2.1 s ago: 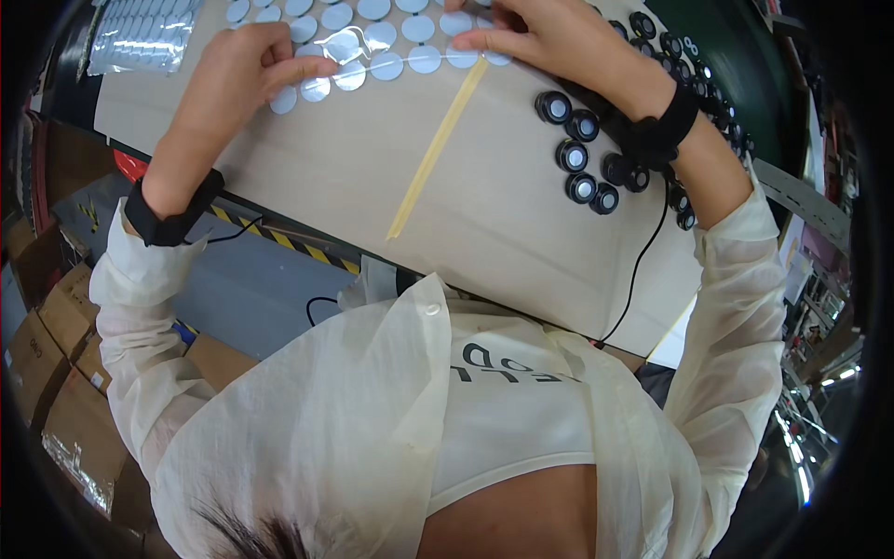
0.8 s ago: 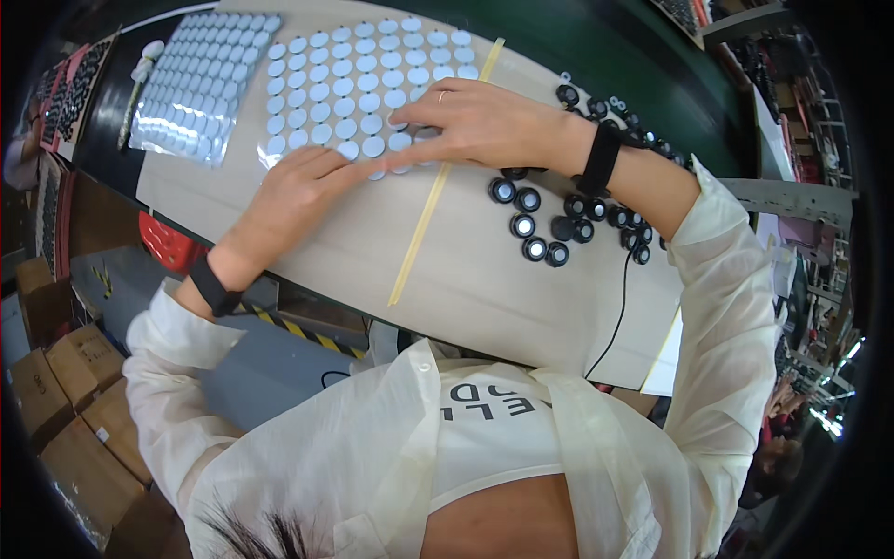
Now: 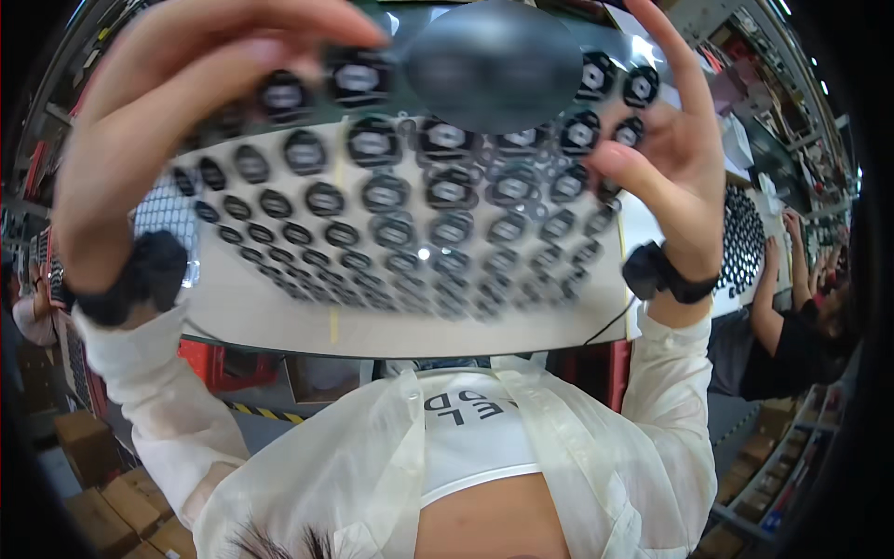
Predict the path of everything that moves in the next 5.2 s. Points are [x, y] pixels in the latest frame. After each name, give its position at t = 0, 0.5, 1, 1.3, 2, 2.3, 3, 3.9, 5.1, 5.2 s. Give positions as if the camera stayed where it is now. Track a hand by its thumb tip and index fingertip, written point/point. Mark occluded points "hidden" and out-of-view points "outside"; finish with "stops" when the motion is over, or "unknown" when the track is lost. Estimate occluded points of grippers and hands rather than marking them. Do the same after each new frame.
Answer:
clear sheet of round black stickers: [419, 196] [523, 245] [512, 245] [506, 239] stops
round black cap: hidden hidden hidden hidden [515, 177] [509, 192] [505, 190] [516, 192] [502, 173] [479, 142]
round black logo sticker: hidden hidden hidden [585, 181] [530, 186] [516, 190] [513, 194] [520, 193] [504, 172] [480, 141]
left hand: [267, 51]/[331, 58] [519, 203]/[529, 170] [521, 229]/[530, 184] [487, 149]/[513, 122] [504, 199]/[512, 162] [498, 209]/[503, 177] [498, 207]/[505, 172] [503, 216]/[512, 176] [498, 190]/[508, 156] [464, 155]/[482, 129]
right hand: [595, 157]/[616, 13] [587, 205]/[596, 165] [541, 207]/[531, 166] [585, 194]/[585, 172] [538, 191]/[535, 176] [524, 191]/[527, 180] [519, 197]/[523, 187] [528, 191]/[531, 188] [516, 198]/[515, 178] [523, 196]/[519, 164]

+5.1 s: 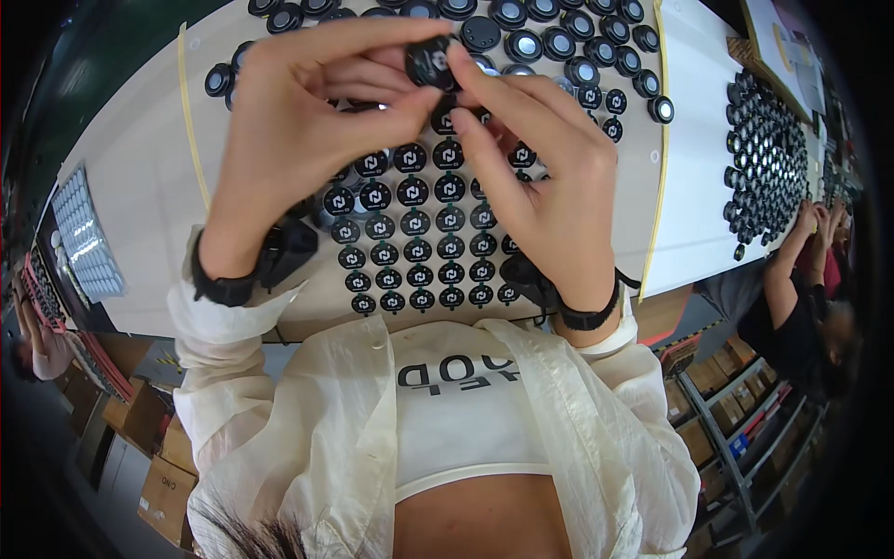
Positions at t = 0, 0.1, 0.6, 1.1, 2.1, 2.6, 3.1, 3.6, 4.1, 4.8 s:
round black cap: [433, 63] [377, 2] hidden hidden hidden hidden hidden hidden hidden hidden
round black cap: hidden hidden hidden [441, 101] [422, 116] [455, 101] [454, 95] [451, 81] hidden hidden
round black logo sticker: [437, 61] outside hidden hidden hidden hidden hidden hidden hidden hidden
round black logo sticker: hidden hidden [597, 102] [522, 87] [479, 144] [464, 104] [459, 95] [459, 79] hidden hidden
round black logo sticker: hidden hidden hidden hidden hidden hidden hidden hidden [447, 91] [434, 135]
left hand: [426, 102]/[443, 25] [351, 33]/outside outside [415, 118]/[448, 78] [415, 165]/[418, 60] [446, 145]/[444, 61] [446, 131]/[442, 60] [440, 121]/[439, 51] outside [406, 147]/[417, 72]
right hand: [470, 115]/[465, 73] [484, 110]/[470, 44] [595, 125]/[594, 87] [516, 100]/[513, 65] [501, 150]/[511, 108] [487, 115]/[490, 89] [471, 107]/[479, 89] [471, 110]/[474, 73] [496, 100]/[492, 63] [453, 134]/[461, 118]

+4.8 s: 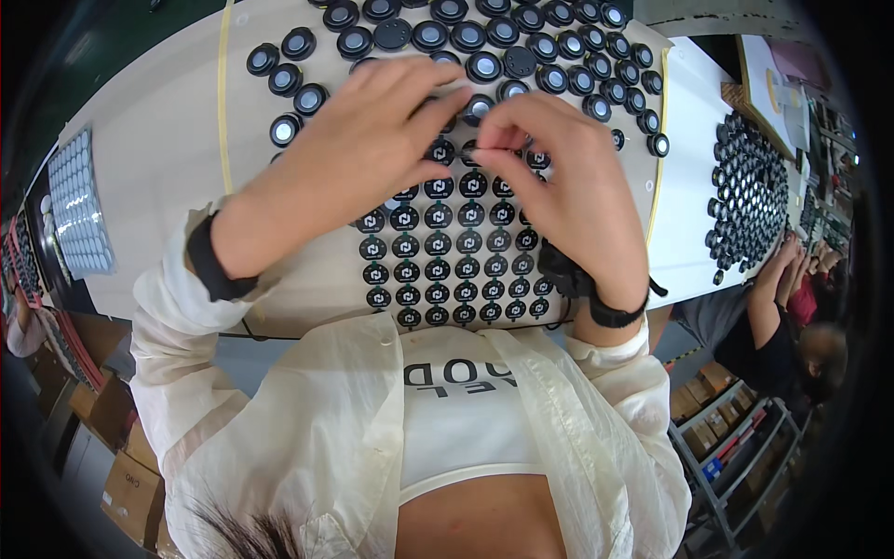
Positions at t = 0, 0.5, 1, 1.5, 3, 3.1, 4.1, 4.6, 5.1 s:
round black cap: hidden outside [484, 108] [502, 111] hidden hidden hidden hidden hidden
round black cap: [341, 15] [341, 15] [341, 15] [341, 15] [341, 15] [341, 15] [403, 126] [450, 125] [463, 128]
round black logo sticker: [474, 152] [500, 132] [527, 114] [513, 112] hidden hidden hidden hidden hidden
round black logo sticker: [445, 117] [445, 117] [445, 117] [445, 117] [445, 117] [445, 117] [479, 166] [479, 140] [470, 128]
left hand: [435, 162]/[461, 91] [320, 5]/outside [467, 146]/[484, 66] [480, 142]/[492, 72] [325, 13]/outside [326, 22]/outside [388, 163]/[415, 92] [439, 176]/[456, 86] [446, 164]/[453, 88]
right hand: [488, 155]/[498, 140] [508, 154]/[516, 94] [537, 126]/[543, 92] [525, 122]/[532, 104] [502, 138]/[494, 108] [496, 140]/[488, 108] [491, 176]/[505, 156] [491, 153]/[502, 106] [484, 142]/[491, 120]

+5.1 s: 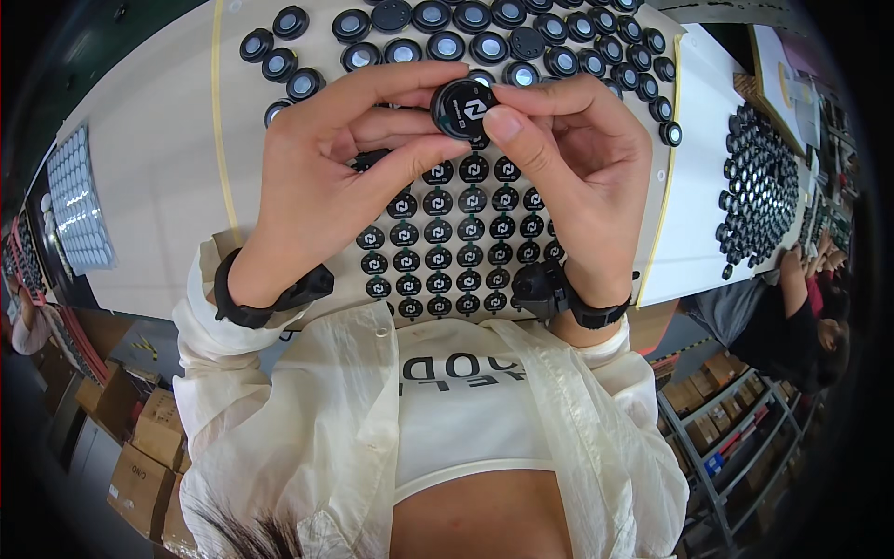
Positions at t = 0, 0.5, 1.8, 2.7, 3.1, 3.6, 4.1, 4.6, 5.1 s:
round black cap: [256, 45] [256, 45] [256, 45] [256, 45] [262, 42] [371, 94] [437, 98] stops
round black logo sticker: [401, 102] [401, 102] [401, 102] [403, 144] [429, 154] [465, 119] [446, 105] [454, 97] [450, 96]
left hand: [445, 148]/[451, 67] [447, 143]/[453, 67] outside [364, 169]/[377, 102] [229, 66]/[265, 36] [342, 133]/[362, 45] [418, 136]/[420, 55] [420, 131]/[427, 57] [419, 130]/[428, 61]
right hand: [486, 123]/[493, 100] [481, 119]/[490, 100] [471, 109]/[462, 66] [422, 134]/[427, 122] [457, 162]/[467, 144] [470, 129]/[487, 104] [467, 111]/[495, 80] [466, 115]/[480, 87] [462, 113]/[472, 88]

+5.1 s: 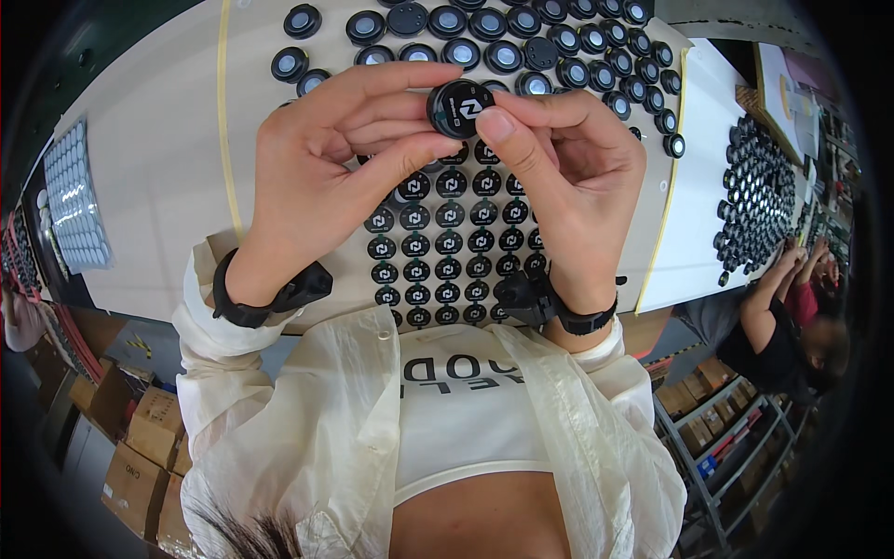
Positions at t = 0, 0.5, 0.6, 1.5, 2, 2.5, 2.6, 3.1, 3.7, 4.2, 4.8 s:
round black cap: [302, 21] [302, 21] [302, 21] [302, 21] [302, 21] [302, 21] [302, 21] [373, 98] [448, 122] [451, 119] [445, 110]
round black logo sticker: [367, 119] [367, 119] [367, 119] [367, 119] [367, 122] [374, 170] [383, 173] [461, 127] [463, 121] [458, 120] [450, 111]
left hand: [434, 141]/[445, 71] [434, 142]/[438, 65] [435, 139]/[442, 68] outside [329, 143]/[354, 106] [283, 53]/[308, 15] [285, 23]/outside [362, 135]/[368, 52] [435, 157]/[432, 75] [431, 152]/[434, 75] [425, 144]/[437, 73]
right hand: [479, 126]/[489, 101] [474, 124]/[486, 103] [471, 124]/[483, 102] [470, 123]/[467, 76] [394, 117]/[397, 101] [415, 177]/[424, 154] [426, 182]/[435, 159] [471, 150]/[485, 116] [478, 141]/[486, 102] [475, 137]/[481, 105] [466, 129]/[470, 101]

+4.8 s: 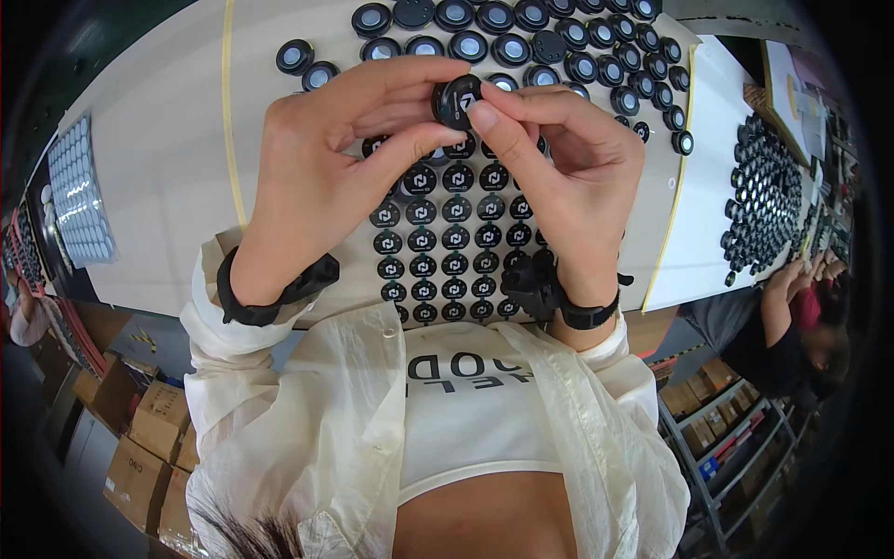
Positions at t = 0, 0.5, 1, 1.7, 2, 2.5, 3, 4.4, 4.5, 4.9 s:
round black cap: [372, 20] [372, 20] [372, 20] [372, 20] [372, 20] [383, 0] [367, 41] [242, 43] stops
round black logo sticker: hidden hidden [591, 129] [645, 205] [596, 191] [512, 211] hidden hidden hidden hidden
left hand: [437, 136]/[450, 65] outside [523, 160]/[575, 111] [479, 76]/[526, 31] [381, 27]/outside [390, 20]/outside [386, 69]/[378, 20] [254, 62]/[229, 34] [220, 79]/[193, 54] [127, 183]/[117, 167]
right hand: [479, 122]/[483, 93] [555, 158]/[561, 107] [603, 133]/[603, 105] [657, 205]/[669, 192] [605, 195]/[613, 184] [529, 213]/[536, 206] [549, 191]/[556, 181] [568, 173]/[577, 156] [569, 170]/[576, 154] [563, 166]/[570, 152]

